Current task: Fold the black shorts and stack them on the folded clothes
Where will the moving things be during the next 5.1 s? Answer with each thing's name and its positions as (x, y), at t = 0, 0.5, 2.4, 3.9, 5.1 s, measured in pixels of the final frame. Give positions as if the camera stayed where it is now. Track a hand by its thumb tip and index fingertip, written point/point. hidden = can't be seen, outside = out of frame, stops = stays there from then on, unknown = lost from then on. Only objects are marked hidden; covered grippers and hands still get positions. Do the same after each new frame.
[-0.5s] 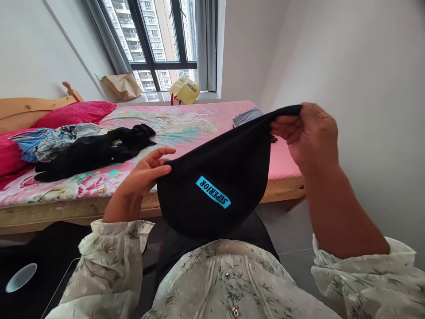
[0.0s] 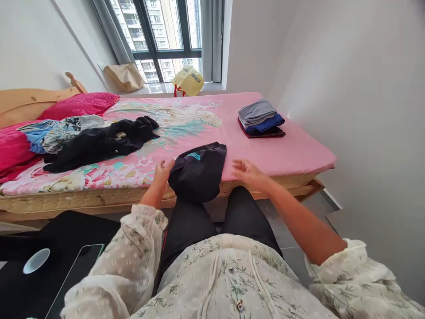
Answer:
black shorts with blue logo: (199, 172) (197, 172) (246, 195) (229, 217) (219, 203)
left hand: (174, 160)/(168, 159) (182, 184)/(183, 181) (233, 204)/(234, 197) (233, 266)/(232, 266) (179, 195)/(167, 204)
right hand: (232, 171)/(233, 161) (217, 180)/(217, 186) (273, 167)/(262, 157) (213, 194)/(212, 182) (272, 160)/(261, 158)

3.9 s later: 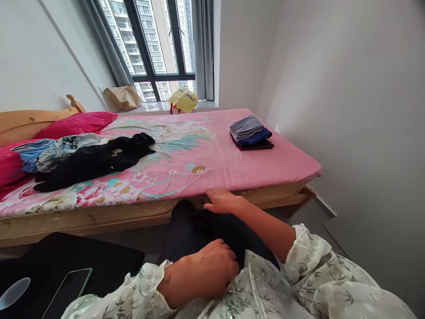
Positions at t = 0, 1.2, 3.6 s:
black shorts with blue logo: (222, 229) (211, 215) (212, 221)
left hand: (228, 280)/(226, 280) (173, 209)/(162, 218) (185, 220)/(194, 210)
right hand: (207, 207)/(206, 195) (258, 172)/(249, 170) (222, 240)/(222, 240)

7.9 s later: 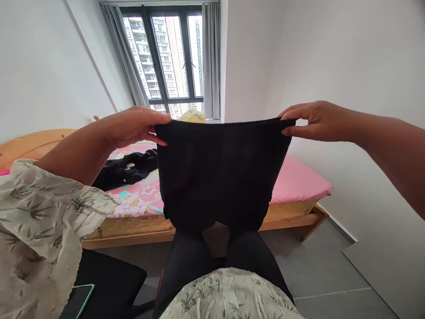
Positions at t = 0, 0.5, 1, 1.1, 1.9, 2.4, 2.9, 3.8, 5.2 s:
black shorts with blue logo: (219, 175) (227, 162) (208, 139) (209, 134) (209, 191) (211, 196) (218, 228) (223, 228) (248, 252)
left hand: (165, 123)/(173, 128) (148, 119)/(151, 129) unknown
right hand: (282, 134)/(278, 132) (309, 109)/(299, 96) (256, 105)/(253, 98) (258, 111)/(254, 105) (247, 213)/(238, 205) (249, 216)/(247, 213) (236, 205)/(234, 208) (223, 229)/(213, 237) (234, 205)/(225, 210)

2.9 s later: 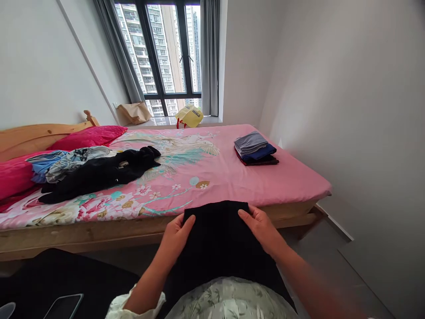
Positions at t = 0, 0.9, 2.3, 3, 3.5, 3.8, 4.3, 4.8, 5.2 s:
black shorts with blue logo: (218, 235) (224, 234) (253, 267) (225, 243) (221, 235) (221, 224) (224, 195) (252, 198) (256, 174)
left hand: (197, 217)/(198, 221) (219, 242)/(212, 226) (244, 263)/(252, 257) (213, 233)/(219, 231) (207, 218)/(212, 210) (211, 195)/(209, 166) (218, 172)/(214, 139) (216, 220)/(218, 198) (216, 218)/(218, 208)
right hand: (239, 211)/(236, 213) (225, 239)/(213, 247) (238, 214)/(226, 219) (258, 263)/(243, 234) (258, 225)/(262, 222) (262, 198)/(252, 174) (225, 144)/(225, 141) (216, 158)/(218, 137) (234, 126)/(241, 109)

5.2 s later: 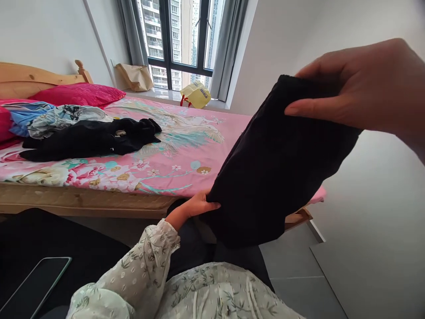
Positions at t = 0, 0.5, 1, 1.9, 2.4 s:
black shorts with blue logo: (272, 168) (224, 157) (206, 176) stops
left hand: (222, 206)/(224, 196) (177, 160)/(184, 157) (157, 189)/(165, 180) (201, 170)/(195, 162) (222, 166)/(216, 161)
right hand: (289, 106)/(293, 89) (280, 132)/(275, 130) (253, 181)/(250, 178) (244, 175)/(246, 176) (246, 171)/(241, 173)

